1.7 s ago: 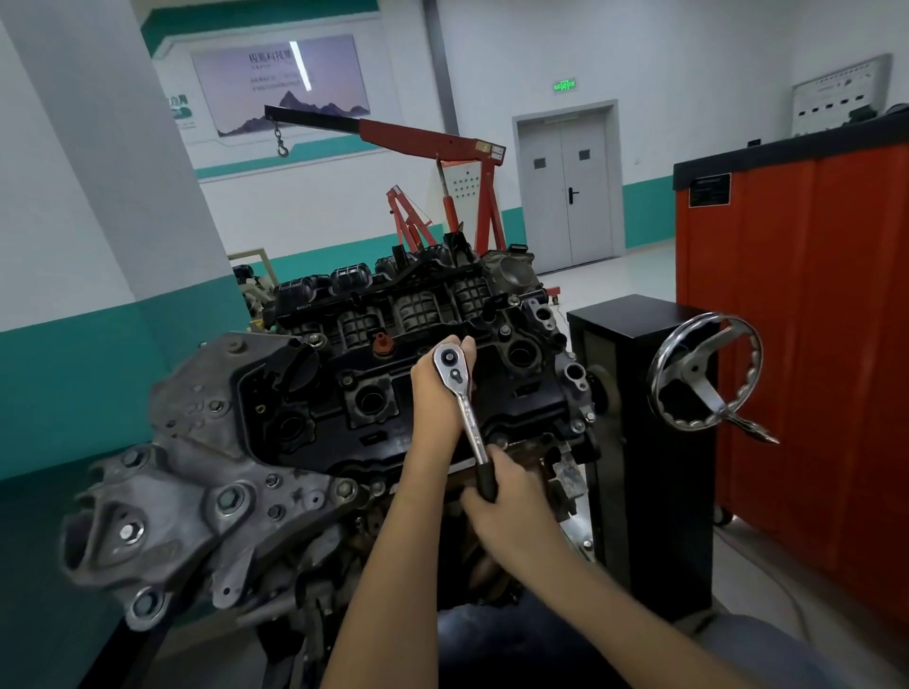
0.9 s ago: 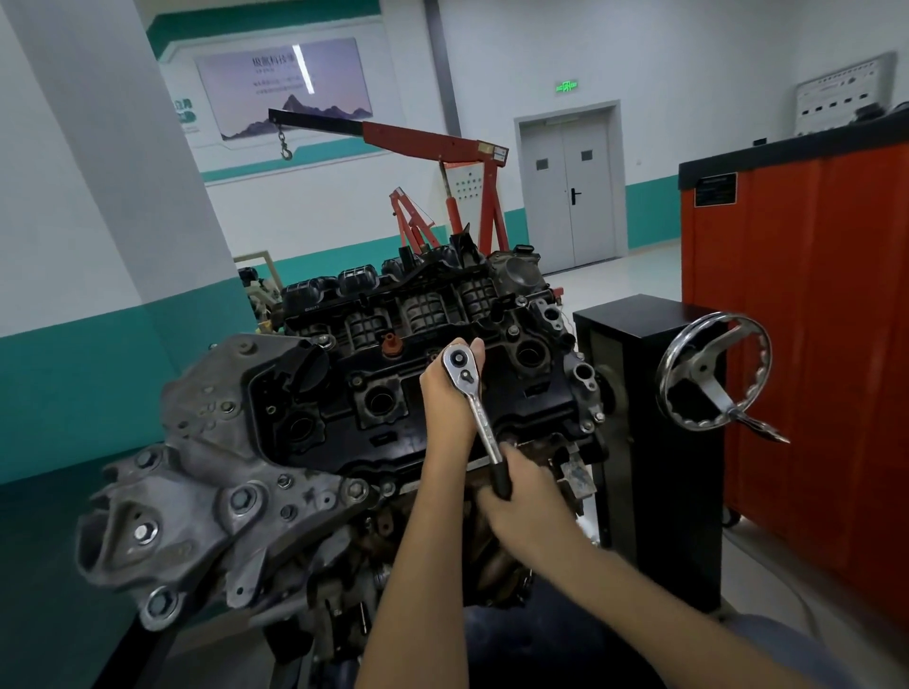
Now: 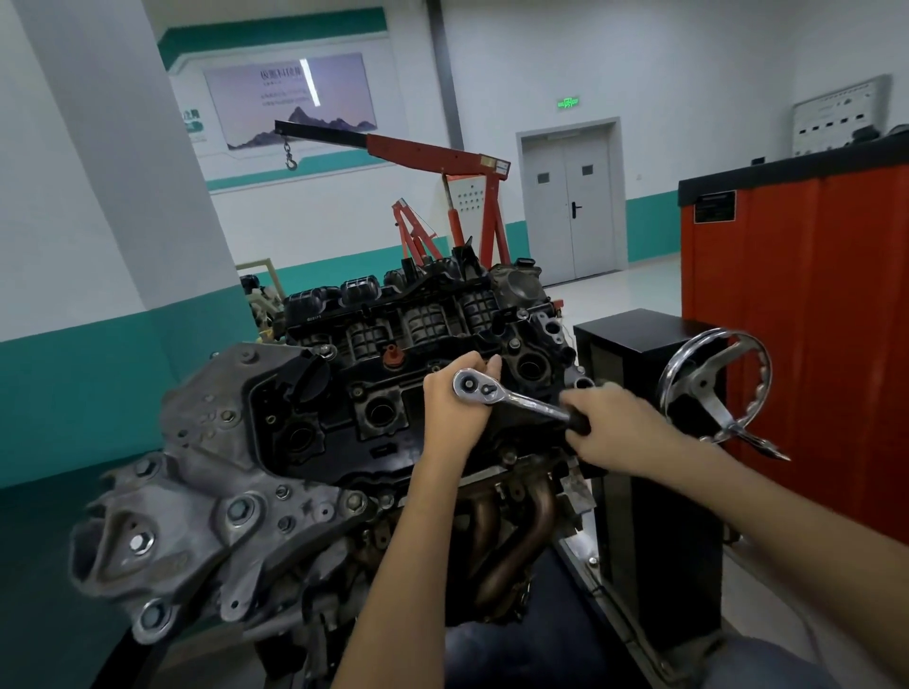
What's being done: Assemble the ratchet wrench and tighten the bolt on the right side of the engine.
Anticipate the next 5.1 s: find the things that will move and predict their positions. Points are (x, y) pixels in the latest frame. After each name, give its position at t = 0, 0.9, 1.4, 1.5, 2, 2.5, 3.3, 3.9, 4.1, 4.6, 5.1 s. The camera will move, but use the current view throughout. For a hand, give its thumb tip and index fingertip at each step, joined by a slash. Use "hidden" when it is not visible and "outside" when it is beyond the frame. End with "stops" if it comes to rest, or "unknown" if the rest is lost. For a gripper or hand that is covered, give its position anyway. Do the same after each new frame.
chrome ratchet wrench with black grip: (520, 402) (518, 402) (520, 405) (525, 391) (503, 437) (508, 434) (499, 441) (516, 405) (498, 442) (518, 386) (520, 412)
left hand: (493, 360)/(472, 393) (485, 359)/(472, 384) (500, 374)/(470, 395) (501, 370)/(475, 393) (493, 365)/(471, 386) (486, 372)/(480, 382) (480, 364)/(484, 371) (480, 371)/(467, 384) (484, 374)/(482, 382) (482, 373)/(468, 389) (495, 372)/(468, 391)
right hand: (564, 434)/(568, 432) (562, 436)/(569, 431) (559, 442)/(568, 443) (571, 407)/(580, 405) (521, 508)/(520, 505) (513, 512)/(512, 504) (494, 523)/(487, 505) (555, 447)/(566, 444) (485, 532)/(480, 513) (568, 396)/(575, 394) (558, 462)/(564, 459)

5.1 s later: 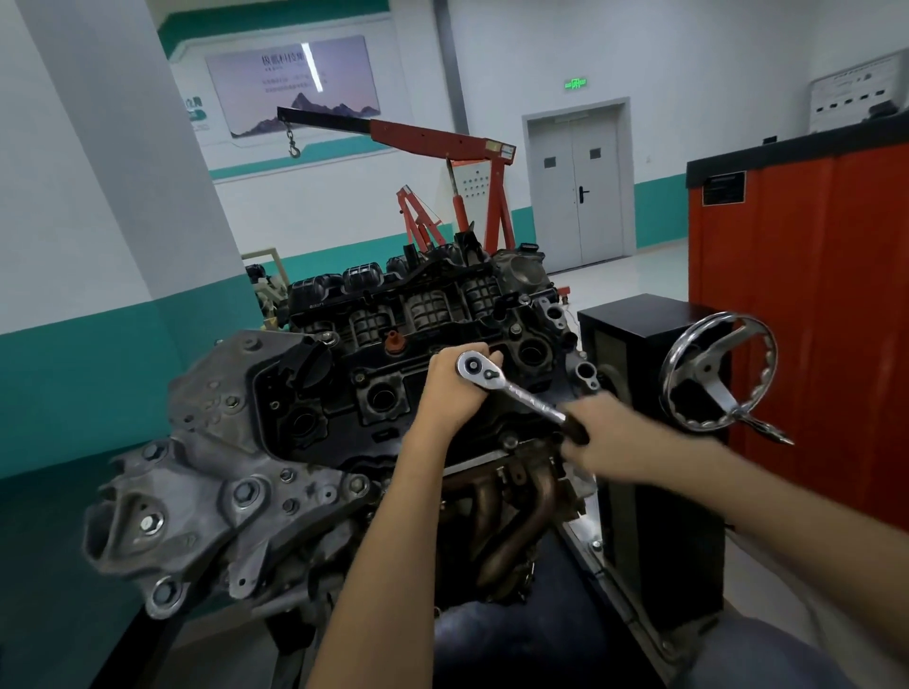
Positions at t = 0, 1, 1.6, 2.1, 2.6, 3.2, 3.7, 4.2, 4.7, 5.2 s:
chrome ratchet wrench with black grip: (521, 396) (514, 396) (534, 372) (502, 423) (512, 417) (518, 376) (523, 399) (488, 429) (511, 389) (516, 409)
right hand: (559, 446)/(564, 443) (557, 437)/(564, 433) (587, 390)/(585, 387) (515, 492)/(512, 488) (520, 491)/(516, 481) (573, 394)/(565, 383) (563, 450)/(553, 439) (465, 505)/(463, 497) (562, 424)/(556, 411) (549, 476)/(535, 464)

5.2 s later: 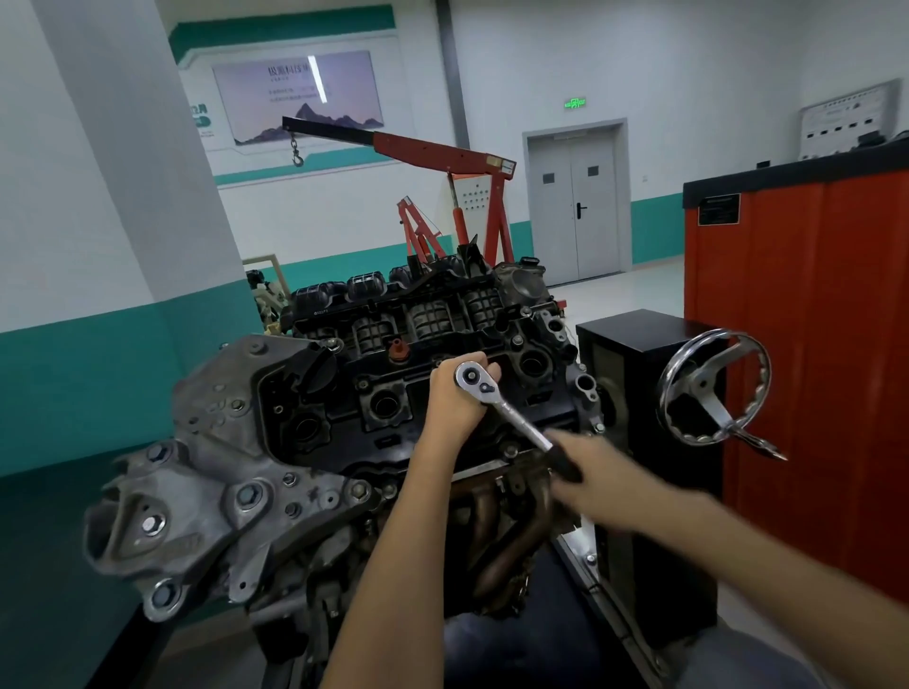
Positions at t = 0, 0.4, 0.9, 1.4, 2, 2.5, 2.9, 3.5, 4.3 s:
chrome ratchet wrench with black grip: (517, 419) (507, 433) (530, 377) (500, 432) (485, 438) (515, 384) (496, 438) (495, 426) (480, 430)
right hand: (549, 485)/(535, 473) (506, 510)/(501, 493) (579, 379)/(569, 368) (516, 507)/(506, 492) (481, 517)/(475, 502) (570, 396)/(567, 385) (494, 516)/(484, 502) (494, 507)/(497, 495) (461, 506)/(464, 498)

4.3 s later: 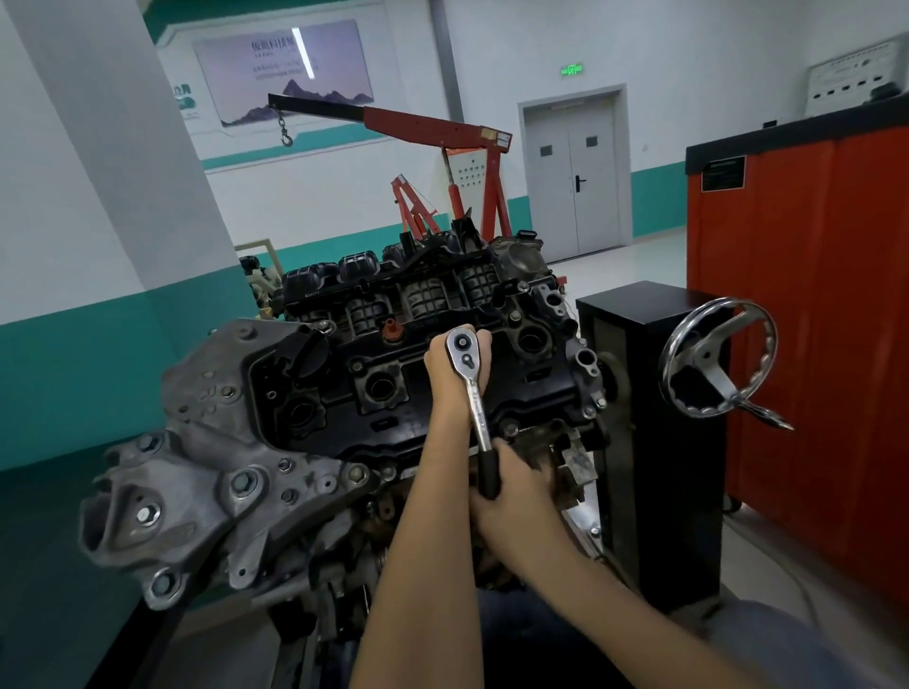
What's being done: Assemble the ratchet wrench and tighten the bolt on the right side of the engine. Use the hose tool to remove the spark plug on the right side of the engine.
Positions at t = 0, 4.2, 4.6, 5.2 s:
chrome ratchet wrench with black grip: (477, 409) outside outside hidden
flexible metal hose pickup tool: hidden outside outside (210, 314)
left hand: (480, 337)/(466, 352) outside outside (17, 552)/outside

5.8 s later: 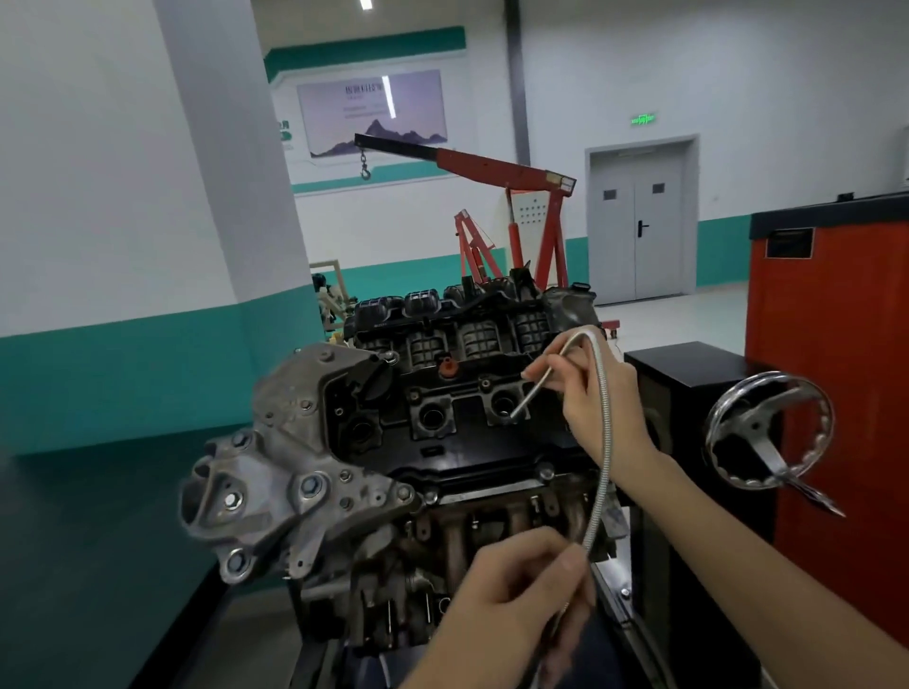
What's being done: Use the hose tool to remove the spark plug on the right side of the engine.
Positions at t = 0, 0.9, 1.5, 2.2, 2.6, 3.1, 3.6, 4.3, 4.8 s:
flexible metal hose pickup tool: (605, 419) (601, 423) (565, 459) (618, 477) (649, 475) (695, 462) (770, 447) (667, 470) (665, 472)
chrome spark plug socket: hidden hidden hidden hidden hidden hidden (481, 387) (446, 402) (445, 402)
left hand: (588, 547)/(588, 597) (501, 396)/(505, 379) (509, 404)/(517, 413) (480, 404)/(498, 398) (465, 414)/(486, 405) (513, 396)/(502, 380) (489, 378)/(504, 396) (460, 388)/(461, 416) (460, 388)/(463, 415)
right hand: (552, 357)/(546, 359) (544, 357)/(538, 358) (552, 393)/(534, 405) (550, 367)/(536, 399) (576, 361)/(563, 395) (616, 336)/(602, 375) (711, 302)/(692, 347) (586, 349)/(582, 394) (591, 366)/(591, 413)

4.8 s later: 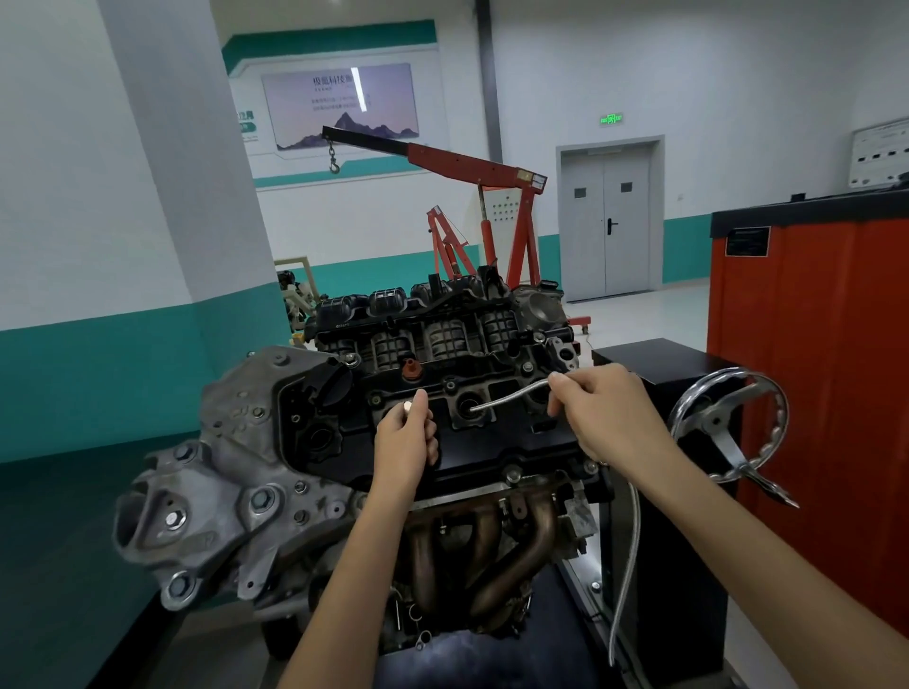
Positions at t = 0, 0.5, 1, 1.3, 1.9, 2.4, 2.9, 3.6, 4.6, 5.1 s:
flexible metal hose pickup tool: (629, 476) (636, 448) (616, 454) (577, 491) (626, 458) (656, 461) (594, 450) (578, 489) (634, 441) (668, 433)
chrome spark plug socket: (408, 406) (405, 410) (405, 408) (418, 408) (412, 411) (409, 412) (419, 407) (465, 382) (434, 405) (442, 377)
white ceramic spark plug: hidden hidden hidden hidden hidden hidden hidden hidden (471, 392) (450, 364)
left hand: (424, 391)/(427, 420) (422, 395)/(427, 424) (422, 394)/(428, 423) (433, 393)/(439, 424) (429, 400)/(434, 424) (427, 399)/(426, 429) (432, 405)/(432, 421) (499, 377)/(501, 381) (464, 404)/(455, 394) (456, 359)/(469, 393)
right hand: (554, 367)/(554, 417) (553, 347)/(550, 387) (520, 348)/(524, 375) (488, 379)/(497, 401) (536, 344)/(529, 384) (559, 340)/(555, 384) (491, 350)/(496, 364) (503, 357)/(498, 396) (567, 292)/(554, 335) (609, 271)/(593, 322)

